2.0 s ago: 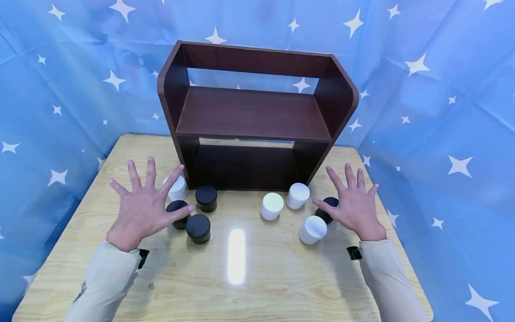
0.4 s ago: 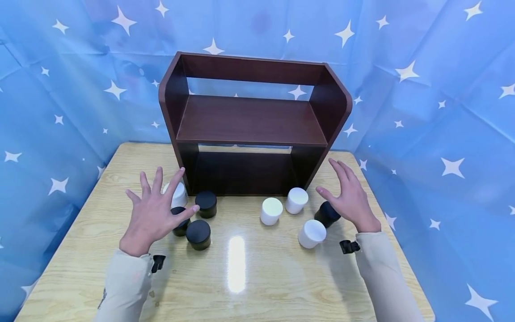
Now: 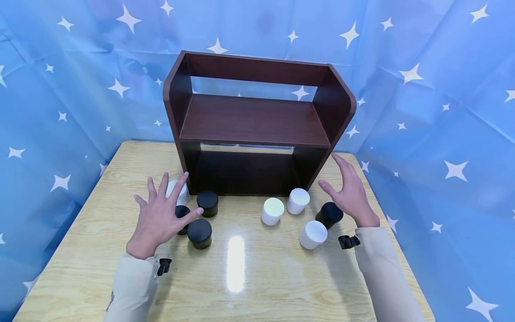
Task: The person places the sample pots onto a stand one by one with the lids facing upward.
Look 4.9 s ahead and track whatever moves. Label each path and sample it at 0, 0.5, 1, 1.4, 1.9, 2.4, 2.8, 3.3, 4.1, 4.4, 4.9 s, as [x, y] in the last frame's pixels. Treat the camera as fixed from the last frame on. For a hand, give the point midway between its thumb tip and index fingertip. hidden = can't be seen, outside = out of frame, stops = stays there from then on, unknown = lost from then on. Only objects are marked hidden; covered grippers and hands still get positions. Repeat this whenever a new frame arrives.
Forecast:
right hand: [332, 167] [341, 154] [345, 141] [347, 133] [353, 116] [356, 107] [352, 102] [351, 98] [349, 100] stops

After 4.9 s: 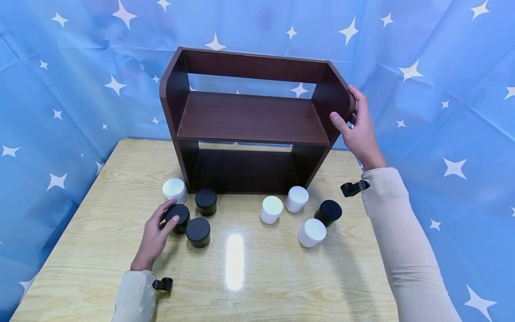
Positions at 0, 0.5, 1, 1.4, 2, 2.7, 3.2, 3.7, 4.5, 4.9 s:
black sample pot: [178, 217] [178, 217] [178, 217] [179, 217] [178, 217] [178, 219] [176, 216] [175, 208] [179, 197] [183, 187]
left hand: [182, 208] [187, 212] [186, 213] [188, 214] [189, 215] [188, 215] [185, 212] [185, 203] [190, 191] [193, 180]

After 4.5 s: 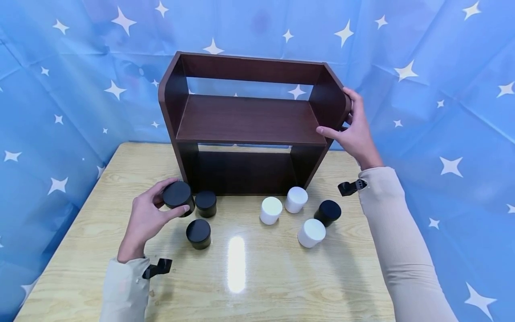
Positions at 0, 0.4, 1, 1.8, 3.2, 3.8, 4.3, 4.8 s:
black sample pot: [179, 199] [182, 188] [183, 174] [188, 156] [199, 117] [205, 110] [204, 102] [204, 98]
left hand: [189, 192] [192, 181] [194, 166] [197, 146] [206, 104] [211, 96] [209, 87] [211, 83]

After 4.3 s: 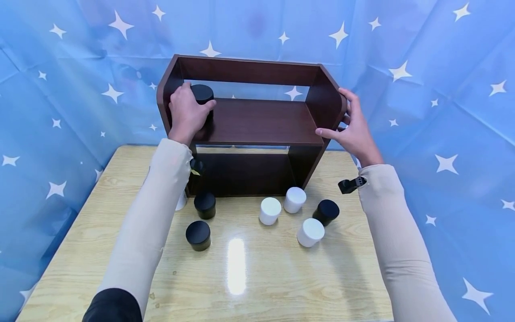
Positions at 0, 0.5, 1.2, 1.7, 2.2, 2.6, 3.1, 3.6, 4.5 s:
left hand: [207, 89] [208, 86] [206, 83] [206, 81] [203, 71] [209, 64] [219, 63] [227, 84] [193, 157]
right hand: [335, 109] [336, 108] [336, 109] [348, 97] stops

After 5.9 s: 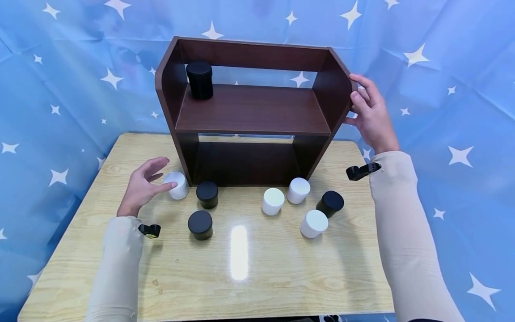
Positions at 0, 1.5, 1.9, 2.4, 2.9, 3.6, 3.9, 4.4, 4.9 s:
white sample pot: [177, 185] [177, 186] [177, 187] [175, 186] [176, 184] [190, 174] [195, 167] [203, 154] [210, 125]
left hand: [178, 171] [188, 181] [187, 182] [186, 181] [188, 180] [201, 167] [206, 159] [214, 145] [222, 116]

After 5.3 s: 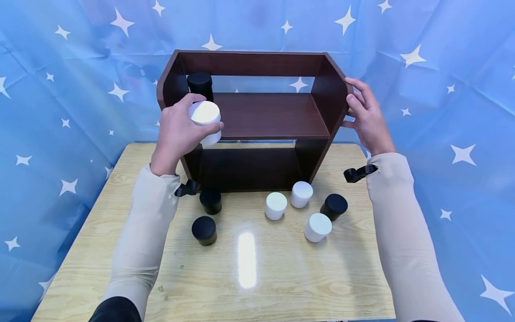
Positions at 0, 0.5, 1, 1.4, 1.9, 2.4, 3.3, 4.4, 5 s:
white sample pot: [206, 122] [207, 117] [205, 114] [201, 109] [198, 105] stops
left hand: [218, 113] [217, 106] [213, 102] [208, 98] [204, 96] [204, 94] [222, 97] [226, 179] [224, 197]

